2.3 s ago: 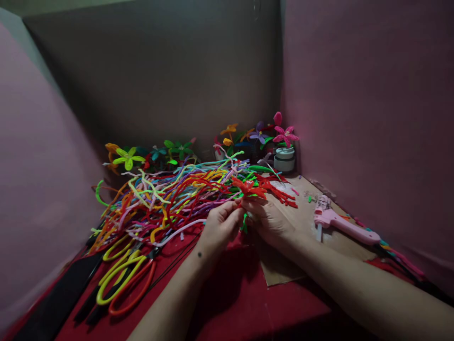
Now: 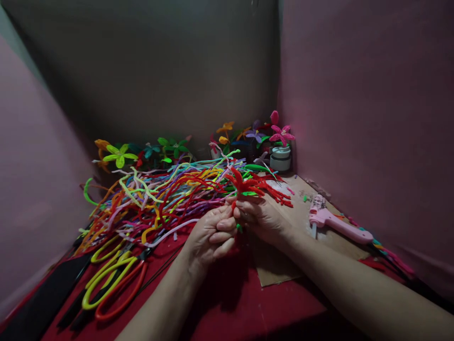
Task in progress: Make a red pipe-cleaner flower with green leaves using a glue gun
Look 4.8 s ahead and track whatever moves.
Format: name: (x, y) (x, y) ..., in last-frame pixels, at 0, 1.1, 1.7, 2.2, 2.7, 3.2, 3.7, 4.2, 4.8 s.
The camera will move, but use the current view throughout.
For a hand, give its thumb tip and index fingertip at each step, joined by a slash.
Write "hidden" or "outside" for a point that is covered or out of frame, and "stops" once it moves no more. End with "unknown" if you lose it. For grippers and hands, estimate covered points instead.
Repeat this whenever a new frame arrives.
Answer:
left hand: (233, 209)/(238, 214) (236, 207)/(233, 216) (239, 214)/(238, 221) (236, 206)/(233, 218) (235, 209)/(238, 216) (231, 212)/(236, 217) (237, 206)/(233, 217) (234, 208)/(237, 217) (222, 194)/(234, 205)

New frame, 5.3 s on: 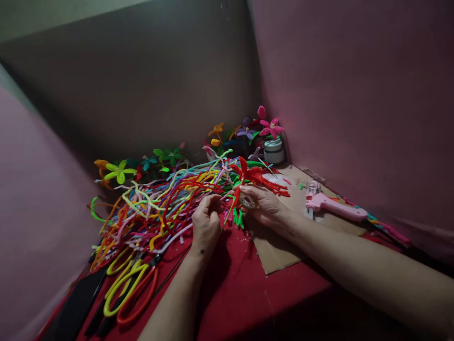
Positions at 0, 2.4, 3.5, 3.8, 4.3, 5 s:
red pipe-cleaner flower: (244, 176) (235, 186) (230, 183) (228, 184) (230, 183) (228, 188)
right hand: (242, 189)/(239, 190) (235, 203)/(230, 206) (222, 193)/(223, 198) (222, 199)/(221, 201) (227, 201)/(217, 205) (222, 203)/(213, 207)

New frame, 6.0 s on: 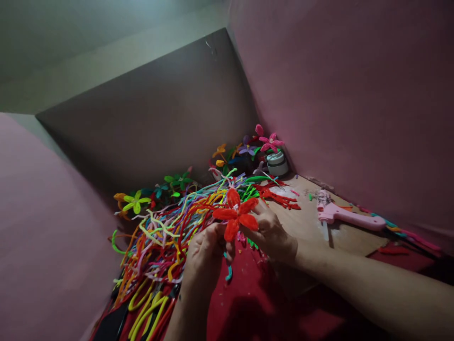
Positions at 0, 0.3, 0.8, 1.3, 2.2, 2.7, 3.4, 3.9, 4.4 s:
red pipe-cleaner flower: (236, 215) (234, 222) (234, 220) (234, 220) (234, 221) (237, 220) (236, 224) (236, 220) (231, 248)
left hand: (213, 226)/(232, 239) (233, 234)/(239, 261) (234, 238)/(242, 250) (239, 244)/(242, 251) (240, 231)/(269, 239) (249, 225)/(264, 221) (262, 245)/(266, 244) (265, 242)/(268, 250) (223, 226)/(226, 220)
right hand: (240, 224)/(240, 231) (239, 232)/(244, 240) (239, 231)/(242, 237) (239, 232)/(240, 238) (246, 227)/(241, 227) unknown

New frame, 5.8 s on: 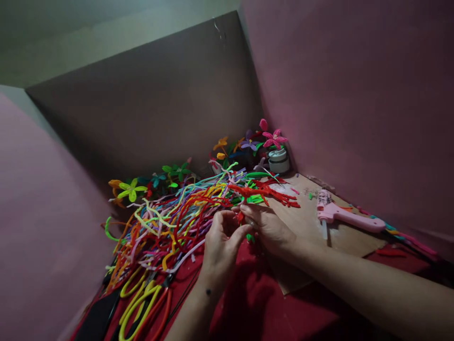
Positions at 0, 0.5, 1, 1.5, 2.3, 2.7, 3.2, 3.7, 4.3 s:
red pipe-cleaner flower: (246, 194) (247, 198) (248, 200) (240, 202) (237, 201) (237, 201) (244, 195) (250, 189) (251, 185)
left hand: (248, 224)/(239, 219) (238, 227)/(242, 224) (238, 229)/(239, 219) (236, 227)/(243, 233) (236, 224)/(240, 231) (236, 230)/(240, 236) (236, 222)/(239, 228) (242, 226)/(243, 230) (220, 220)/(215, 212)
right hand: (243, 206)/(235, 212) (241, 211)/(234, 216) (243, 211)/(232, 215) (231, 222)/(226, 221) (237, 222)/(233, 220) (236, 224)/(229, 222) (242, 211)/(241, 212) (246, 202)/(243, 204) (249, 200)/(246, 200)

